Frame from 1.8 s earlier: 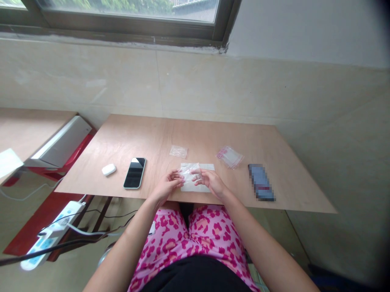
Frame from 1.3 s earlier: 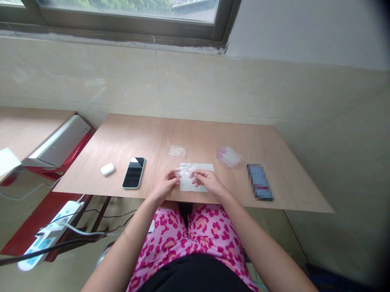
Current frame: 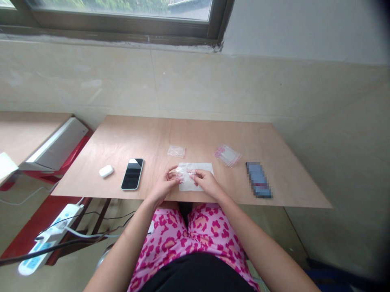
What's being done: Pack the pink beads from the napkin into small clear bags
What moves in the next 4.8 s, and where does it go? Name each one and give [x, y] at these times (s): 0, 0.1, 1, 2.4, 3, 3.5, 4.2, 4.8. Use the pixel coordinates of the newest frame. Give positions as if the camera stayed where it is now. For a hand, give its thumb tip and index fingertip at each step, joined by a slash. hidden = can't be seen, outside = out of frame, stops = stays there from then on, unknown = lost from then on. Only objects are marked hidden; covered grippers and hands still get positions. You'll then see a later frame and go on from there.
small clear zip bag: [185, 173] [184, 171] [182, 173] [180, 175] [180, 174] [176, 173] [182, 170] [189, 197]
left hand: [182, 179]/[178, 166] [180, 177]/[176, 164] [179, 177]/[177, 169] [179, 176]/[175, 167] [179, 176]/[175, 169] [175, 176]/[168, 166] [182, 178]/[174, 166] [190, 192]/[191, 193]
right hand: [190, 176]/[188, 177] [190, 176]/[186, 173] [188, 177]/[185, 173] [185, 179]/[183, 174] [186, 179]/[184, 180] [193, 173]/[192, 174] [189, 174]/[189, 177] [192, 193]/[194, 198]

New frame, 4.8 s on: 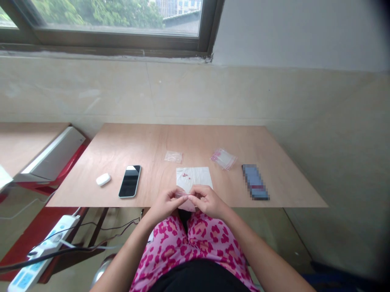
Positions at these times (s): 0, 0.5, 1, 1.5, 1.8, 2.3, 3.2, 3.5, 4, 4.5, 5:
small clear zip bag: [186, 202] [189, 205] [188, 202] [188, 203] [185, 203] [186, 200] [192, 195] [191, 200] [221, 155] [226, 158] [226, 158]
left hand: [188, 197]/[188, 198] [191, 204]/[190, 208] [186, 196]/[187, 201] [184, 192]/[189, 198] [185, 196]/[185, 199] [184, 191]/[187, 195] [188, 200]/[187, 190] [188, 198]/[186, 186] [183, 191]/[183, 186] [183, 192]/[183, 191] [178, 162]/[183, 151]
right hand: [189, 198]/[191, 203] [190, 206]/[196, 211] [192, 199]/[198, 204] [194, 196]/[199, 202] [192, 199]/[194, 202] [191, 196]/[199, 203] [199, 187]/[202, 195] [195, 196]/[195, 194] [227, 153]/[226, 154] [235, 156]/[236, 154] [223, 178]/[222, 178]

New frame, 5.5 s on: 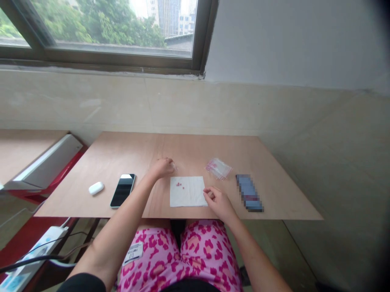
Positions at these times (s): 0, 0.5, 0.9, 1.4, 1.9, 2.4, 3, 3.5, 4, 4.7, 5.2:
small clear zip bag: [171, 166] [179, 191] [176, 213] [179, 212] [180, 213] [177, 209] [171, 197] [168, 196] [171, 194] stops
left hand: [173, 168]/[173, 165] [176, 196]/[176, 181] [183, 222]/[182, 195] [184, 220]/[188, 200] [185, 222]/[187, 203] [182, 217]/[184, 200] [173, 202]/[173, 191] [172, 201]/[171, 189] [174, 199]/[172, 187] stops
right hand: [205, 193]/[203, 193] [189, 195]/[187, 194] [180, 209]/[181, 206] [185, 214]/[180, 208] [184, 213]/[180, 209] [181, 206]/[180, 204] [185, 188]/[184, 189] [173, 193]/[171, 194] [182, 186]/[181, 185] stops

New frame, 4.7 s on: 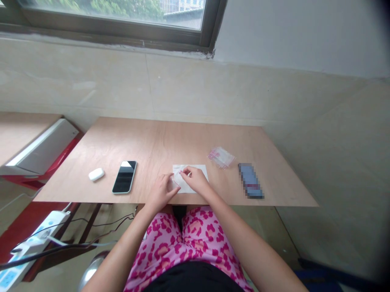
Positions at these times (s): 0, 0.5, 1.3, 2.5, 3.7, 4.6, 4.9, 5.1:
small clear zip bag: [174, 181] [173, 180] [174, 180] [172, 179] [187, 189] [186, 199] [183, 203] [183, 204]
left hand: [178, 188]/[175, 175] [178, 187]/[174, 174] [178, 186]/[173, 173] [176, 185]/[171, 172] [181, 185]/[181, 187] [186, 190]/[186, 193] [185, 193]/[183, 194] [186, 194]/[184, 195]
right hand: [182, 174]/[180, 176] [182, 175]/[181, 174] [184, 170]/[182, 171] [182, 173]/[180, 175] [193, 186]/[194, 187] [189, 188]/[189, 191] [186, 193]/[187, 197] [186, 194]/[186, 197]

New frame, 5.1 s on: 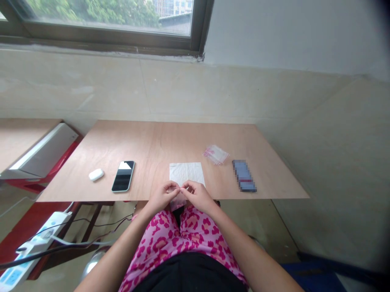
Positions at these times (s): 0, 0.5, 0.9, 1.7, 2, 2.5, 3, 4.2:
right hand: [181, 189]/[181, 192] [185, 184]/[184, 187] [182, 187]/[182, 189] [184, 185]/[185, 187] [184, 187]/[185, 188] [183, 186]/[184, 189] [184, 185]/[184, 187] [180, 191]/[187, 199]

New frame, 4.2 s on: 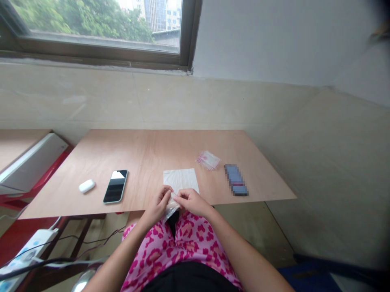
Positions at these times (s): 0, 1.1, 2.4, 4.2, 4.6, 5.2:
small clear zip bag: [171, 207] [208, 159] stops
left hand: [170, 191]/[173, 193] [172, 194]/[172, 189] [178, 203]/[183, 195] [174, 213]/[192, 201] [170, 231]/[195, 222] [199, 250]/[191, 200]
right hand: [173, 199]/[181, 206] [215, 156]/[215, 157] [184, 203]/[168, 191] [171, 218]/[173, 215] [169, 223]/[171, 223] [170, 209]/[171, 209]

